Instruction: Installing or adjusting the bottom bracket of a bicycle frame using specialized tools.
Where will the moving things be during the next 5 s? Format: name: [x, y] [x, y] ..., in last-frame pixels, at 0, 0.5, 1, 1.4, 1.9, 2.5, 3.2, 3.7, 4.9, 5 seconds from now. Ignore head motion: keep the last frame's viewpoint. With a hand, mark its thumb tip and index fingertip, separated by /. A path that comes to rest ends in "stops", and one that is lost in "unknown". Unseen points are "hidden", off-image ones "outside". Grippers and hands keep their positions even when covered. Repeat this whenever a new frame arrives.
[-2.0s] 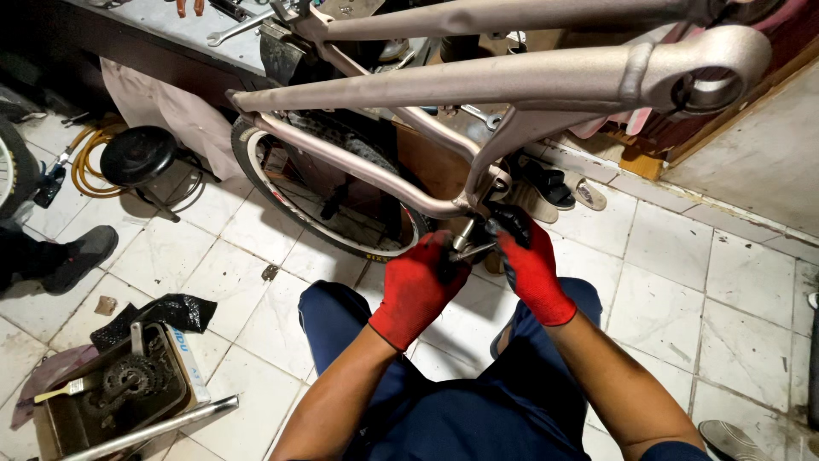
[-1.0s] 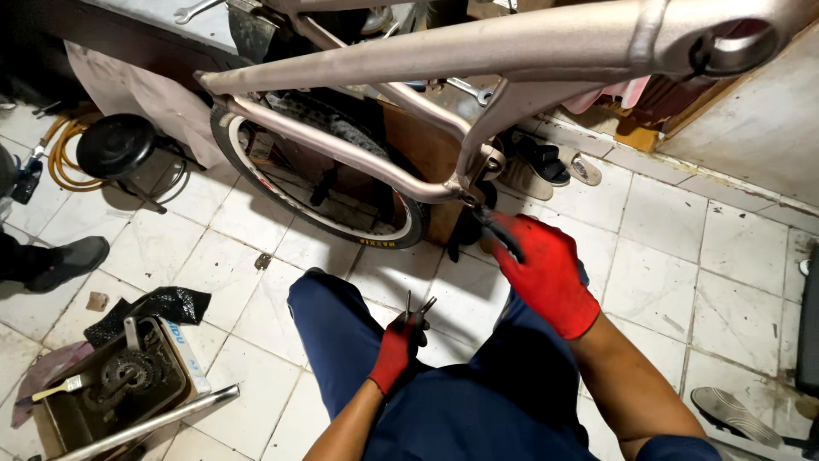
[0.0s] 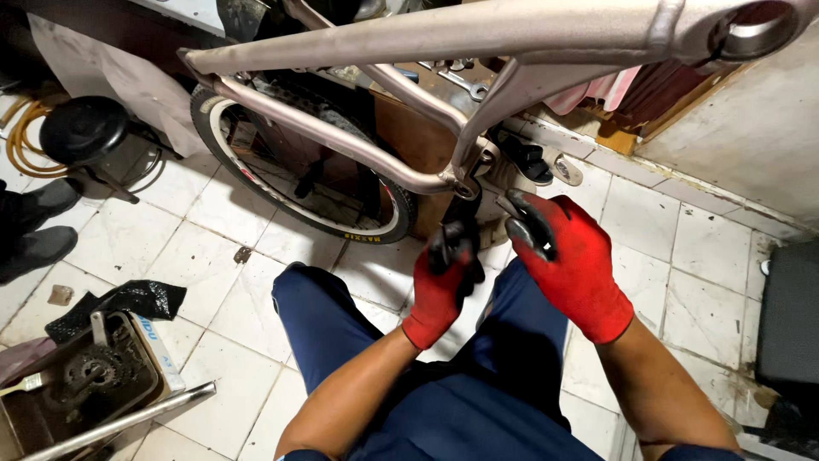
thin dark hex key: [444, 243] [440, 228] [451, 234] [451, 240] [444, 236] [440, 236] [452, 217] [459, 214] [440, 230] [442, 236]
steel L-shaped hex wrench: [507, 205] [497, 200] [498, 204] [509, 208] [513, 210] [493, 204] [505, 208] [504, 209] [483, 204] [498, 208]
left hand: [473, 245]/[473, 240] [470, 236]/[474, 234] [463, 236]/[456, 234] [482, 243]/[482, 226] [479, 235]/[485, 234] [459, 223]/[453, 221] [473, 204]/[458, 212] [472, 218]/[457, 211] [471, 226]/[474, 217] [473, 234]/[474, 224]
right hand: [515, 229]/[523, 198] [505, 209]/[517, 224] [509, 215]/[510, 203] [530, 215]/[527, 217] [529, 211]/[533, 229] [497, 214]/[501, 202] [508, 217]/[519, 209] [499, 220]/[507, 202] [487, 237]/[493, 218] [487, 218]/[499, 201]

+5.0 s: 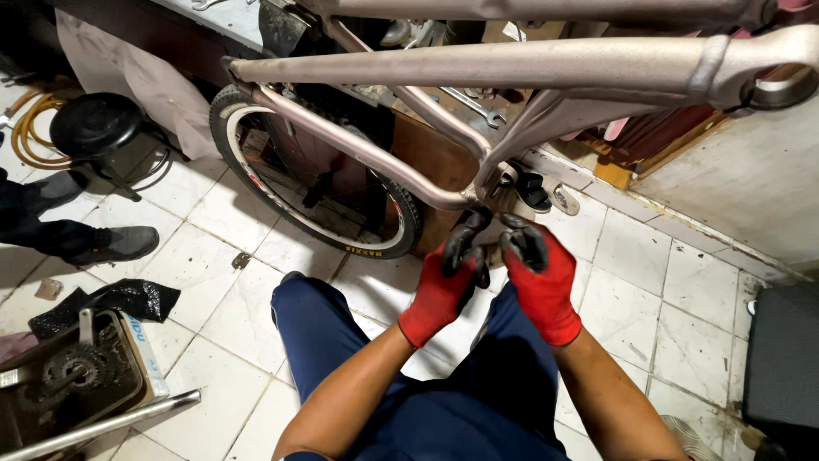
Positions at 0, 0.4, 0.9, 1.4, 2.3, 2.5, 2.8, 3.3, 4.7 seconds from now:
silver pivot bolt with sleeve: hidden hidden hidden hidden [444, 280] [439, 285] [445, 280] [462, 261] [473, 273]
thin dark hex key: [457, 251] [448, 269] [455, 259] [459, 270] [437, 289] [431, 292] [438, 286] [448, 267] [445, 274]
steel L-shaped hex wrench: [512, 228] [506, 213] [504, 211] hidden hidden hidden hidden [496, 216] hidden
left hand: [488, 251]/[488, 242] [467, 276]/[473, 268] [479, 265]/[482, 252] [485, 283]/[488, 265] [460, 296]/[462, 295] [455, 296]/[458, 296] [461, 293]/[463, 290] [475, 273]/[477, 278] [475, 283]/[473, 270]
right hand: [501, 237]/[513, 222] [513, 219]/[511, 202] [510, 216]/[510, 207] [487, 251]/[488, 238] [505, 216]/[509, 219] [501, 214]/[499, 222] [497, 215]/[493, 214] [507, 229]/[509, 217] [488, 249]/[480, 244]

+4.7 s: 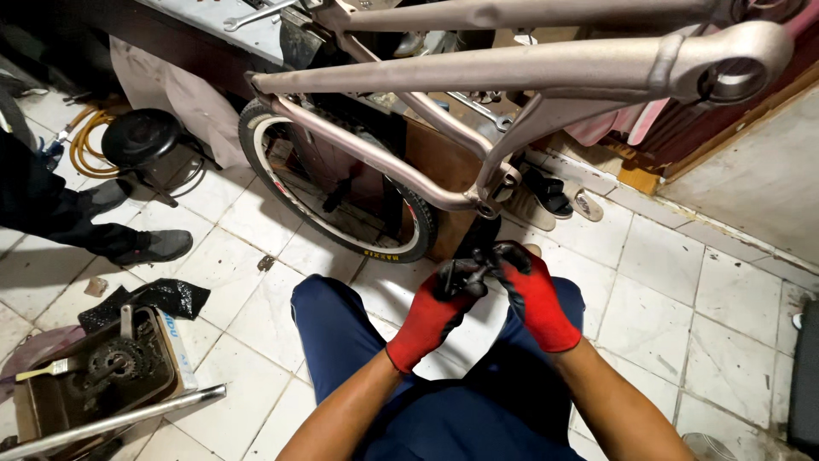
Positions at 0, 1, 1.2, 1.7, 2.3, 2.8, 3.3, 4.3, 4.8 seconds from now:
silver pivot bolt with sleeve: [477, 274] [457, 251] [455, 257] [459, 249] [463, 228] [468, 225] [464, 223] [461, 232] [455, 258]
thin dark hex key: [450, 275] [421, 266] [417, 272] [422, 266] [426, 249] [430, 248] [425, 245] [420, 254] [417, 273]
left hand: [479, 284]/[478, 271] [447, 263]/[445, 252] [439, 268]/[437, 257] [443, 261]/[441, 249] [452, 239]/[441, 243] [456, 240]/[451, 228] [448, 240]/[444, 228] [448, 240]/[437, 240] [441, 265]/[436, 260]
right hand: [494, 252]/[487, 247] [512, 239]/[512, 228] [530, 217]/[532, 220] [482, 272]/[490, 265] [475, 296]/[474, 283] [516, 274]/[512, 265] [476, 309]/[472, 291] [484, 265]/[480, 256] [481, 211]/[501, 198]

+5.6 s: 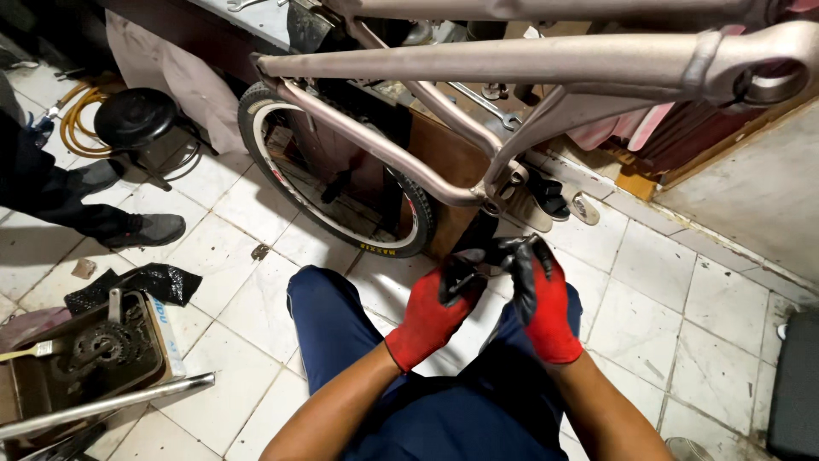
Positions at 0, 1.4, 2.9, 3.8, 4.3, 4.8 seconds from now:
silver pivot bolt with sleeve: [471, 256] [475, 255] [478, 221] [478, 225] [481, 224] [440, 279]
thin dark hex key: [462, 282] [436, 268] [468, 234] [467, 238] [463, 243] hidden
steel L-shaped hex wrench: [514, 242] [510, 266] hidden hidden hidden hidden
left hand: [486, 276]/[475, 269] [456, 273]/[454, 279] [486, 240]/[470, 228] [483, 246]/[471, 237] [479, 245]/[471, 251] [426, 296]/[434, 307]
right hand: [513, 247]/[505, 245] [482, 244]/[477, 249] [506, 221]/[514, 200] [505, 216]/[507, 199] [497, 217]/[499, 201] [487, 261]/[491, 240]

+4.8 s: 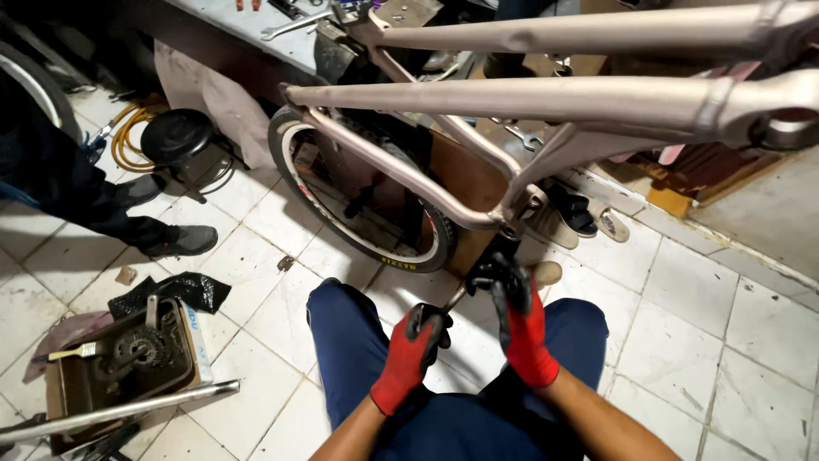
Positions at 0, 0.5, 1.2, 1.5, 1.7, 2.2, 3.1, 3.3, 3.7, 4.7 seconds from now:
silver pivot bolt with sleeve: [454, 300] [464, 321] [479, 317] [483, 314] [477, 314] [437, 309] [492, 241] [488, 240] [488, 246] [492, 251]
thin dark hex key: hidden hidden [456, 327] [458, 325] [455, 326] [410, 327] [464, 259] [460, 259] [478, 266] [486, 271]
left hand: [440, 316]/[448, 327] [458, 339]/[460, 341] [475, 329]/[468, 334] [474, 330]/[471, 331] [473, 332]/[468, 330] [427, 328]/[426, 322] [482, 260]/[474, 258] [479, 260]/[468, 254] [484, 274]/[471, 253] [498, 277]/[481, 255]
right hand: [503, 282]/[507, 261] [487, 308]/[465, 303] [492, 307]/[489, 299] [501, 300]/[496, 298] [495, 295]/[491, 302] [505, 230]/[527, 225] [532, 259]/[535, 240] [523, 241]/[525, 220] [517, 243]/[519, 227] [515, 239]/[519, 223]

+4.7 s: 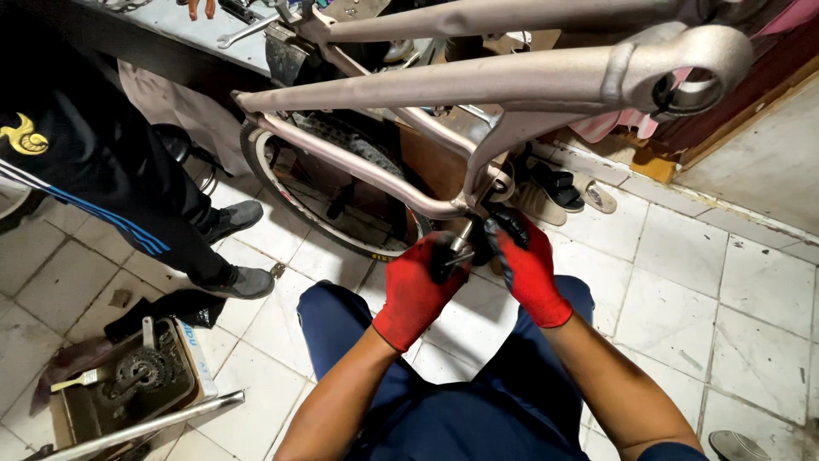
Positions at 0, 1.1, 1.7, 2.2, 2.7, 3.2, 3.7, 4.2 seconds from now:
thin dark hex key: [459, 259] [455, 255] [445, 250] [450, 249] [458, 255] [432, 261] [454, 287] [456, 247]
steel L-shaped hex wrench: hidden hidden hidden hidden hidden hidden [471, 294] [502, 206]
left hand: [471, 264]/[453, 244] [467, 263]/[450, 244] [460, 255]/[460, 253] [467, 256]/[455, 246] [466, 263]/[454, 244] [453, 262]/[450, 257] [466, 291]/[456, 281] [471, 246]/[447, 235]
right hand: [488, 223]/[491, 207] [492, 227]/[492, 210] [493, 225]/[494, 208] [491, 227]/[494, 205] [494, 227]/[494, 213] [507, 232]/[517, 225] [476, 307]/[477, 313] [477, 230]/[489, 217]

